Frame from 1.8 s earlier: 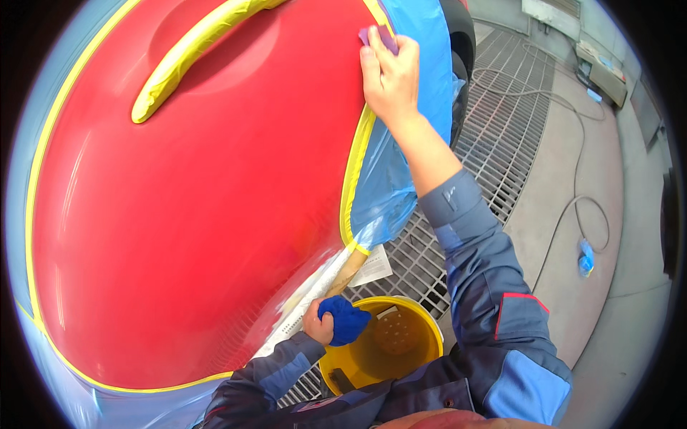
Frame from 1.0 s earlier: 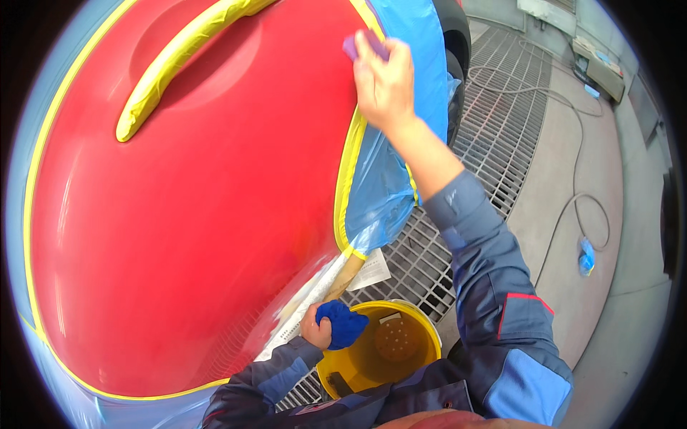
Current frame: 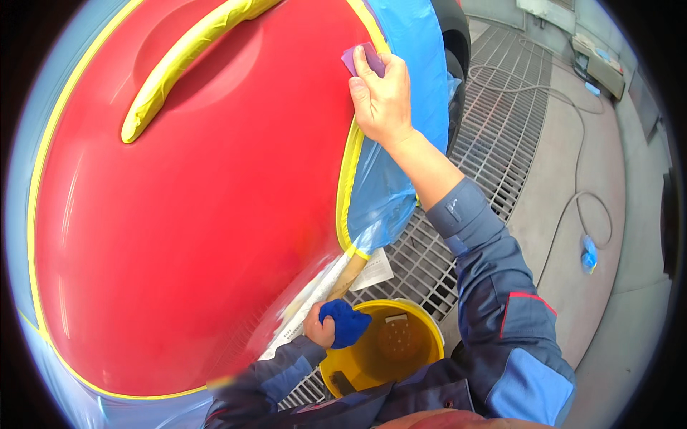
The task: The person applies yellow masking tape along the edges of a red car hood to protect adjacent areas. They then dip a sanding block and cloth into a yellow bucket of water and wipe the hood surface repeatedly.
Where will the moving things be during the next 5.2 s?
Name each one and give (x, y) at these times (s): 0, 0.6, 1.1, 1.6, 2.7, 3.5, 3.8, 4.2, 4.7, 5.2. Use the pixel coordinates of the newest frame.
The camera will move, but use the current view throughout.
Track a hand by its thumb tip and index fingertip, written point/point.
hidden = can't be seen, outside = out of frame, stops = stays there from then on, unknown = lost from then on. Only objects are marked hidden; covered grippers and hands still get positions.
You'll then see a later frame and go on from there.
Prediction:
purple sanding pad: (362, 60) (362, 56) (364, 58) (359, 62) (364, 57) (362, 290) stops
blue microfiber cloth: (345, 323) (345, 322) (344, 322) (343, 322) (344, 321) (285, 42) (385, 81) (370, 141) (354, 154) (333, 251)
left hand: (326, 316)/(328, 304) (326, 316)/(328, 305) (327, 316)/(328, 303) (327, 316)/(327, 304) (328, 314)/(328, 303) (288, 55)/(288, 22) (375, 90)/(388, 71) (361, 80)/(341, 34) (347, 88)/(342, 41) (314, 195)/(296, 199)
right hand: (349, 68)/(353, 42) (352, 70)/(355, 43) (350, 68)/(354, 43) (348, 68)/(351, 42) (351, 64)/(353, 39) (377, 295)/(373, 284) stops

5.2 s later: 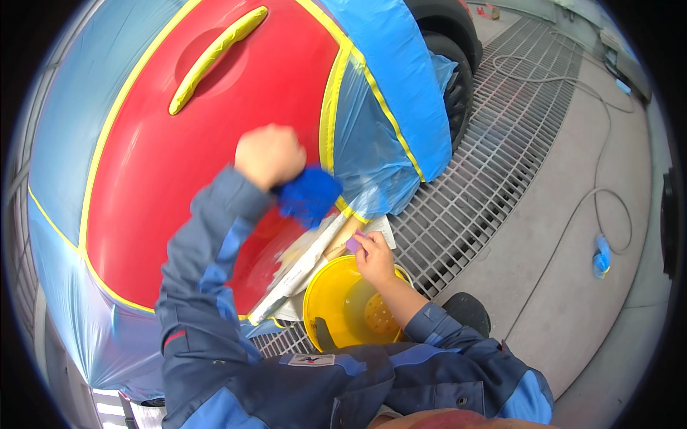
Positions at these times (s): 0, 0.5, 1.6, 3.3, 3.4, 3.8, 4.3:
purple sanding pad: (354, 243) (352, 255) (397, 334) (359, 314) stops
blue microfiber cloth: (309, 195) (320, 320) (335, 317) (302, 376) (303, 375) (309, 371) (244, 369)
dark gray sanding block: hidden hidden hidden (369, 292) (372, 291) (386, 286) (379, 292)
left hand: (294, 151)/(285, 155) (309, 297)/(307, 298) (329, 290)/(330, 281) (314, 368)/(326, 373) (316, 367)/(327, 373) (313, 351)/(326, 353) (245, 374)/(230, 344)
right hand: (360, 248)/(355, 238) (359, 257)/(360, 246) (391, 322)/(399, 305) (370, 291)/(367, 278) (372, 291)/(372, 278) (386, 286)/(401, 262) (387, 294)/(385, 286)

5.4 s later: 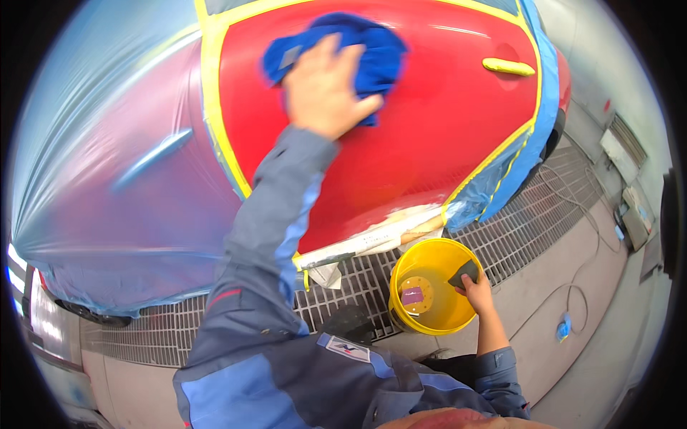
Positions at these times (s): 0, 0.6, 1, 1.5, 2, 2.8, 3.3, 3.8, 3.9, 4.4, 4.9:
blue microfiber cloth: (341, 62) (347, 46) (460, 61) (505, 103) (354, 86) (508, 99) (484, 133) (372, 164) (308, 186) (409, 45) (496, 44)
dark gray sanding block: (464, 275) (447, 279) (456, 286) (461, 291) (443, 280) (425, 329) (428, 316) (427, 318) (428, 318) (414, 311) (397, 303)
left hand: (403, 98)/(396, 52) (385, 70)/(363, 21) (474, 86)/(483, 55) (506, 121)/(522, 102) (362, 118)/(365, 67) (512, 116)/(520, 81) (492, 136)/(510, 108) (381, 194)/(383, 155) (335, 206)/(318, 163) (431, 61)/(418, 13) (511, 54)/(504, 31)
right hand: (462, 275)/(464, 268) (444, 282)/(445, 275) (452, 287)/(451, 282) (457, 291)/(457, 286) (439, 283)/(440, 278) (428, 331)/(431, 327) (436, 326)/(434, 327) (437, 323)/(435, 322) (437, 323)/(436, 324) (415, 324)/(413, 326) (404, 307)/(401, 313)

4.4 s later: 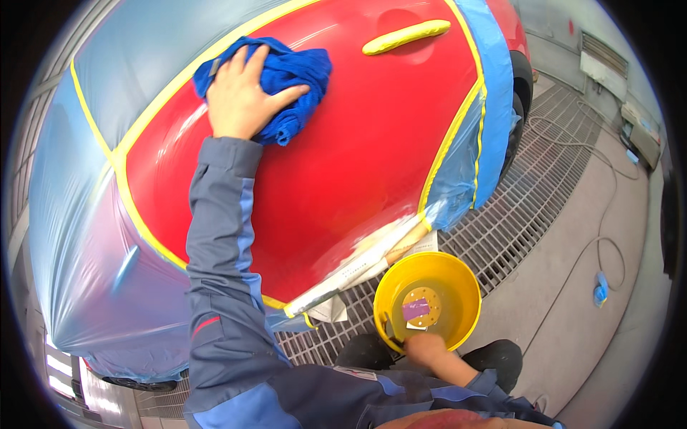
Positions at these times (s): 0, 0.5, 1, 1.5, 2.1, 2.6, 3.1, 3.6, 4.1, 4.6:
blue microfiber cloth: (268, 86) (389, 17) (378, 28) (279, 86) (407, 35) (186, 161) (323, 67) (391, 60) (403, 22) (461, 45)
dark gray sanding block: (411, 333) (388, 331) (453, 322) (490, 347) (436, 421) outside outside (404, 419) outside outside
left hand: (300, 87)/(260, 47) (411, 18)/outside (383, 45)/(380, 14) (295, 112)/(295, 62) (397, 50)/(416, 36) (194, 196)/(199, 137) (320, 89)/(358, 33) (393, 69)/(432, 48) (408, 26)/outside (454, 94)/(473, 76)
right hand: (412, 347)/(413, 348) (394, 334)/(395, 339) (460, 331)/(460, 337) (491, 355)/(487, 365) outside outside outside outside outside outside

